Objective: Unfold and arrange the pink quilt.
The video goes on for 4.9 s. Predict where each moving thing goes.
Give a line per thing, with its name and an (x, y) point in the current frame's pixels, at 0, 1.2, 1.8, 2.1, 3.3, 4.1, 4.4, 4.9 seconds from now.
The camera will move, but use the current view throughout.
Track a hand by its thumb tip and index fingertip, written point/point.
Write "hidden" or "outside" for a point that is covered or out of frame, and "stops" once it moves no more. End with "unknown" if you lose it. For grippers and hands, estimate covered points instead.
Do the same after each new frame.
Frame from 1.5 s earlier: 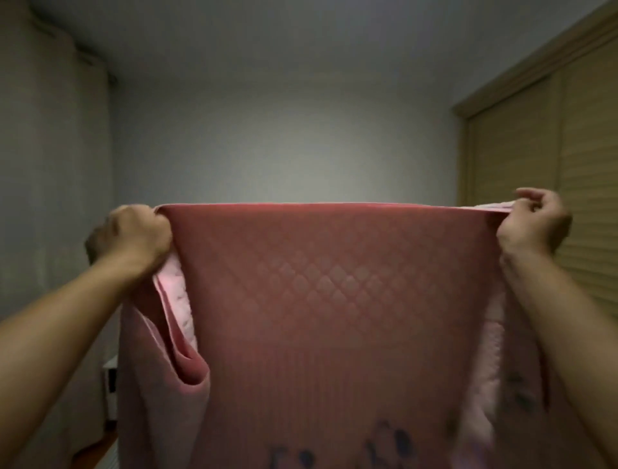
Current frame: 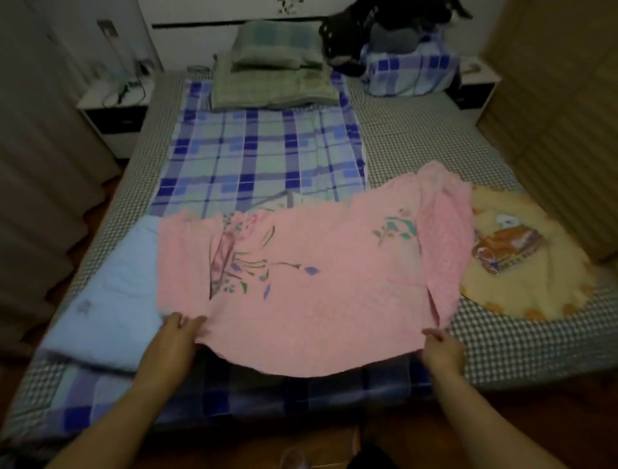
pink floral quilt: (319, 278) (367, 230) (371, 226) (375, 238) (390, 198) (345, 227) (347, 221) (327, 234)
left hand: (196, 350)/(200, 324) (308, 306)/(303, 292) (322, 334)/(313, 310) (335, 325)/(331, 312) (298, 294)/(294, 298) (292, 307)/(292, 311) (298, 301)/(300, 306) (293, 313)/(293, 313)
right hand: (427, 342)/(416, 334) (411, 231)/(404, 237) (434, 208)/(434, 207) (457, 251)/(449, 238) (443, 98)/(450, 97) (401, 244)/(401, 255) (406, 206)/(407, 206) (396, 228)/(392, 225)

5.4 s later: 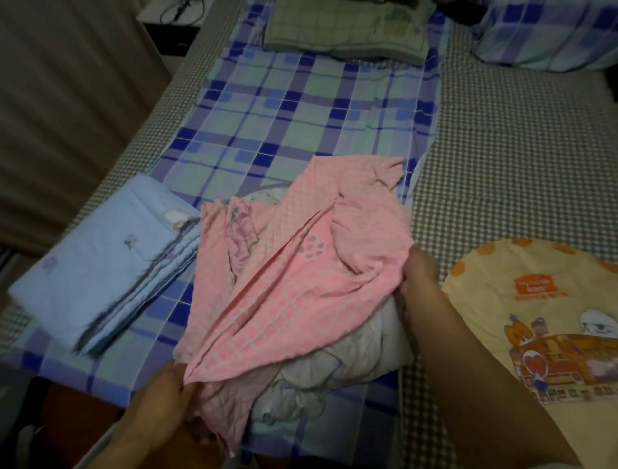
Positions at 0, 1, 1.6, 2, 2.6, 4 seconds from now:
pink floral quilt: (299, 276) (284, 277) (321, 278) (378, 375) (372, 341) (321, 307)
left hand: (199, 371)/(200, 374) (209, 391)/(211, 383) (212, 394)/(209, 387) (238, 464)/(246, 438) (272, 438)/(262, 404) (257, 445)/(257, 427)
right hand: (410, 246)/(404, 251) (353, 243)/(375, 240) unknown

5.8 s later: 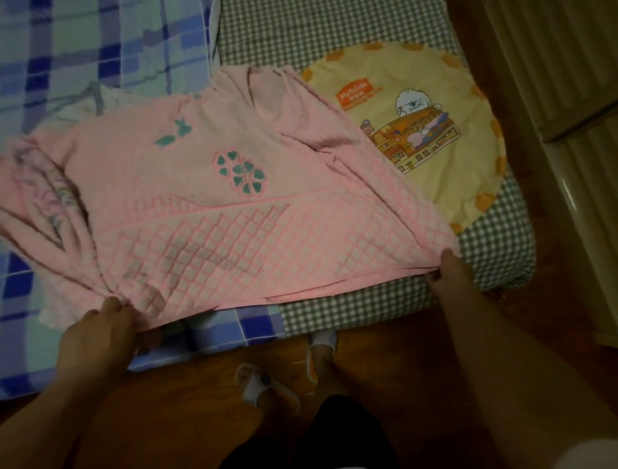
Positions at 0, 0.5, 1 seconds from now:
pink floral quilt: (227, 203) (209, 211) (171, 235)
right hand: (435, 250)/(446, 250) (450, 283)/(442, 288) (442, 298)/(446, 291)

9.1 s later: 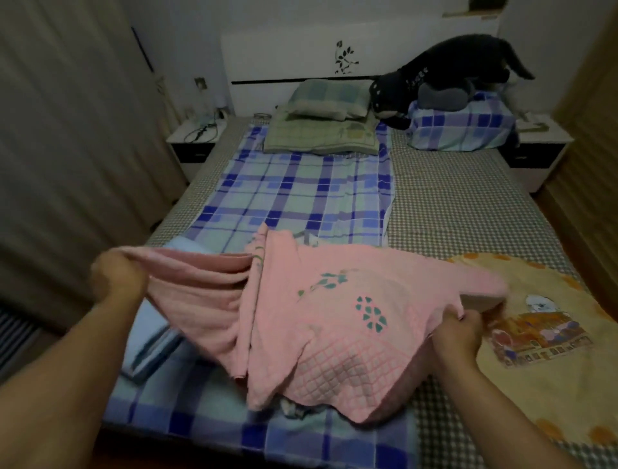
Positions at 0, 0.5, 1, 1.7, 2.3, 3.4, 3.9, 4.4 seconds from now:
pink floral quilt: (314, 319) (252, 289) (232, 302) (231, 308) (229, 309) (231, 305) (243, 304) (249, 306)
left hand: (129, 265)/(125, 270) (241, 329)/(239, 305) (231, 353)/(228, 348) (230, 363)/(234, 358) (225, 355)/(232, 348) (229, 361)/(225, 343) (235, 331)/(224, 338) (235, 270)/(241, 253)
right hand: (453, 306)/(449, 317) (261, 319)/(258, 323) (249, 335)/(241, 335) (230, 361)/(232, 350) (234, 349)/(236, 343) (234, 369)/(227, 341) (243, 351)/(235, 333) (268, 355)/(301, 323)

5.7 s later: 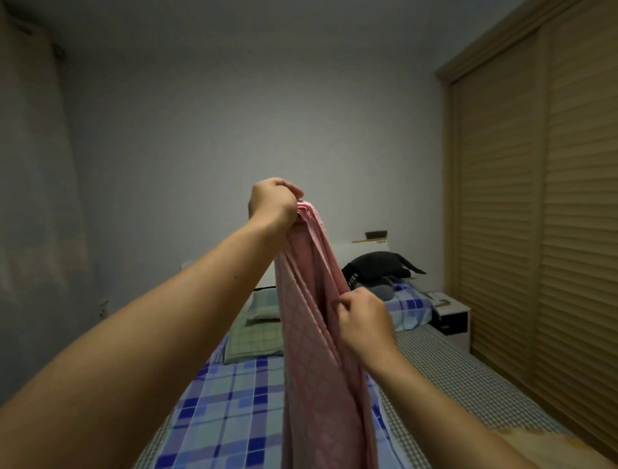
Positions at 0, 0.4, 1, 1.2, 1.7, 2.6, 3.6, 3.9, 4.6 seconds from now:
pink floral quilt: (322, 353) (295, 355) (296, 378) (301, 397) (322, 404) (315, 405) (278, 434) outside outside
left hand: (277, 205)/(306, 192) (258, 200)/(288, 196) (277, 231)/(282, 240) (289, 253)/(294, 260) (316, 265)/(317, 266) (285, 264)/(300, 260) (203, 302)/(210, 304) (299, 464)/(284, 460) (264, 443)/(272, 433)
right hand: (340, 298)/(335, 304) (316, 290)/(313, 292) (311, 290)/(312, 295) (306, 323)/(302, 320) (317, 309)/(329, 311) (341, 354)/(340, 357) (281, 342)/(277, 346) (273, 436)/(282, 433) outside

